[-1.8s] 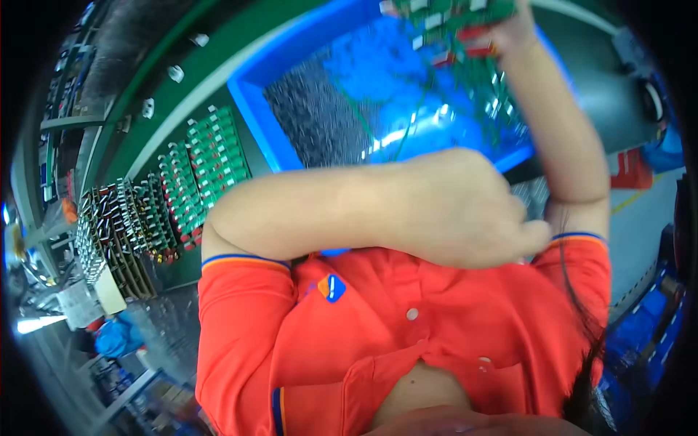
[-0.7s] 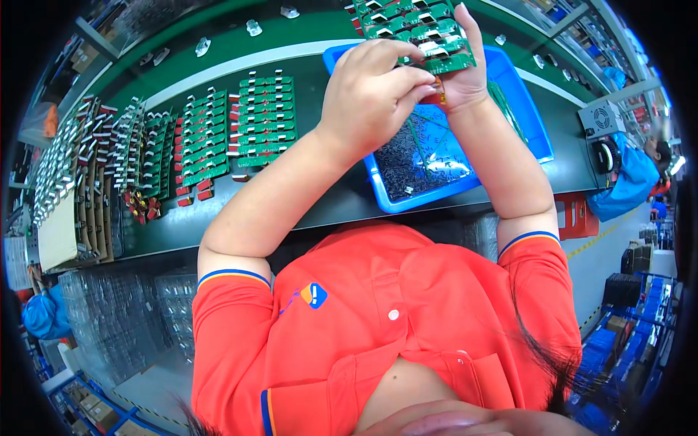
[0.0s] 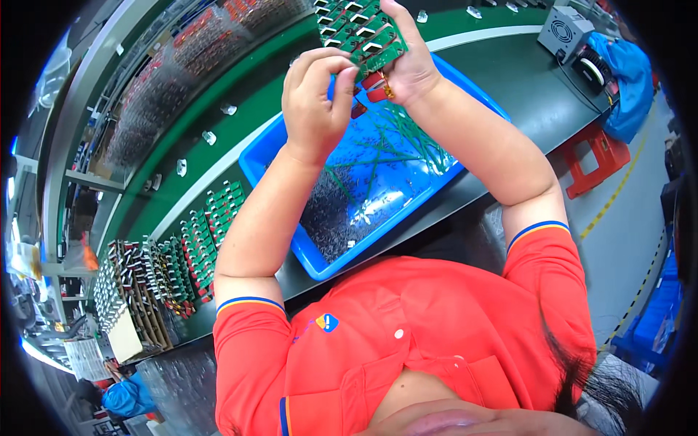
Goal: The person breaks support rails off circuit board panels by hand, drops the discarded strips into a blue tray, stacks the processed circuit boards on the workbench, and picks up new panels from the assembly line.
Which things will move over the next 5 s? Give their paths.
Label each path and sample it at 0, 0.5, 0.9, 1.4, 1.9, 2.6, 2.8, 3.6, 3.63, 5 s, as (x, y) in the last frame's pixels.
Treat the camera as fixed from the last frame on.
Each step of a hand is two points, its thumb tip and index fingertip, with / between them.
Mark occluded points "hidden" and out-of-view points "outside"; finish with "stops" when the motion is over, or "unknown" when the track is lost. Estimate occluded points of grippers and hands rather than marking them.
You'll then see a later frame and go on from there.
green circuit board panel: (360, 27) (363, 56) (364, 72) (361, 71) (359, 72) (346, 70) (344, 73) (339, 76) (340, 76) (326, 85)
left hand: (355, 71)/(350, 70) (362, 79)/(359, 73) (347, 76)/(345, 69) (338, 72)/(332, 65) (330, 68)/(324, 62) (316, 63)/(311, 55) (319, 64)/(314, 59) (297, 60)/(293, 54) (293, 59)/(290, 53) (275, 62)/(271, 61)
right hand: outside/(344, 2) (378, 23)/(342, 32) (376, 31)/(340, 43) (377, 33)/(337, 47) (375, 37)/(335, 51) (369, 40)/(327, 64) (365, 45)/(328, 68) (361, 45)/(323, 71) (362, 45)/(323, 70) (355, 66)/(323, 83)

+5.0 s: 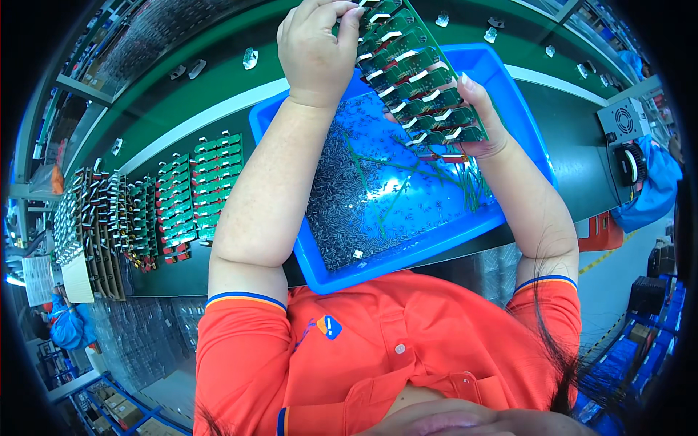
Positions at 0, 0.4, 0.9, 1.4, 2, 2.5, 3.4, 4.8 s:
green circuit board panel: (406, 70) (402, 63) (390, 73) (409, 74) (431, 97) (434, 103) (441, 106) (450, 103)
left hand: (353, 12)/(349, 9) (350, 8)/(347, 5) (341, 5)/(349, 10) (372, 18)/(371, 22) (400, 26)/(392, 31) (416, 38)/(402, 41) (436, 52)/(429, 56) (448, 65)/(440, 63)
right hand: (460, 70)/(398, 63) (452, 73)/(396, 58) (422, 103)/(386, 67) (440, 85)/(395, 62) (448, 68)/(391, 52) (455, 75)/(387, 43) (471, 69)/(403, 42) (470, 46)/(421, 55)

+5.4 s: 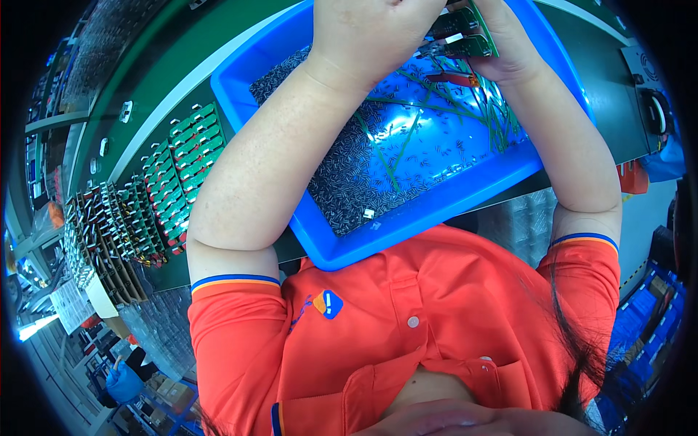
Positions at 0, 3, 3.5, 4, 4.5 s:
green circuit board panel: (456, 22) (404, 25) outside outside outside

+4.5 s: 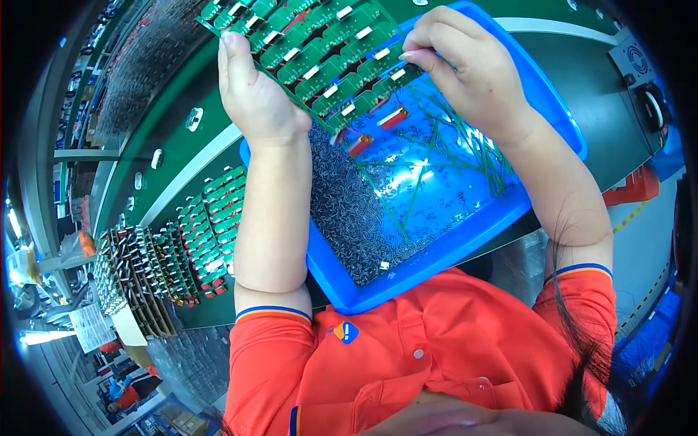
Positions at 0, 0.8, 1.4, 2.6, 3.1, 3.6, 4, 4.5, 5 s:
green circuit board panel: (311, 46) (403, 75) (381, 79) (433, 35) (422, 40) (408, 47) (408, 50) stops
thin green support rail strip: (265, 74) (328, 82) (314, 84) (366, 32) (364, 33) (348, 53) (352, 61) (346, 54) (344, 63)
left hand: (226, 36)/(253, 11) (313, 32)/(341, 0) (278, 27)/(317, 9) (368, 56)/(373, 99) (401, 99)/(414, 121) (375, 68)/(372, 94) (385, 80)/(391, 99) (349, 41)/(377, 81) (334, 29)/(364, 72)
right hand: (396, 50)/(407, 43) outside outside/(384, 8) outside outside outside/(374, 1) outside/(367, 8) outside/(374, 3) unknown

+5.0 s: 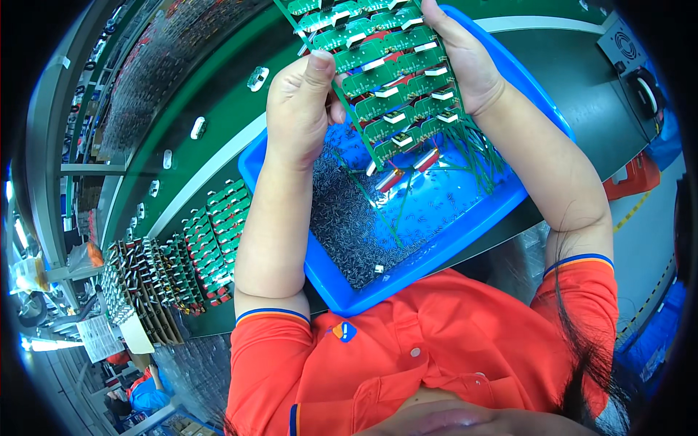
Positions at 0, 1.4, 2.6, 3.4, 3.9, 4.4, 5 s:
green circuit board panel: (382, 63) (382, 74) (375, 81) (377, 103) hidden hidden (418, 116)
thin green support rail strip: (327, 78) (336, 100) (336, 104) (347, 128) (333, 167) hidden hidden
left hand: (313, 48)/(347, 84) (316, 73)/(351, 103) (257, 48)/(301, 68) (244, 52)/(299, 62) (252, 27)/(260, 62) (373, 65)/(377, 81) (291, 20)/(365, 11)

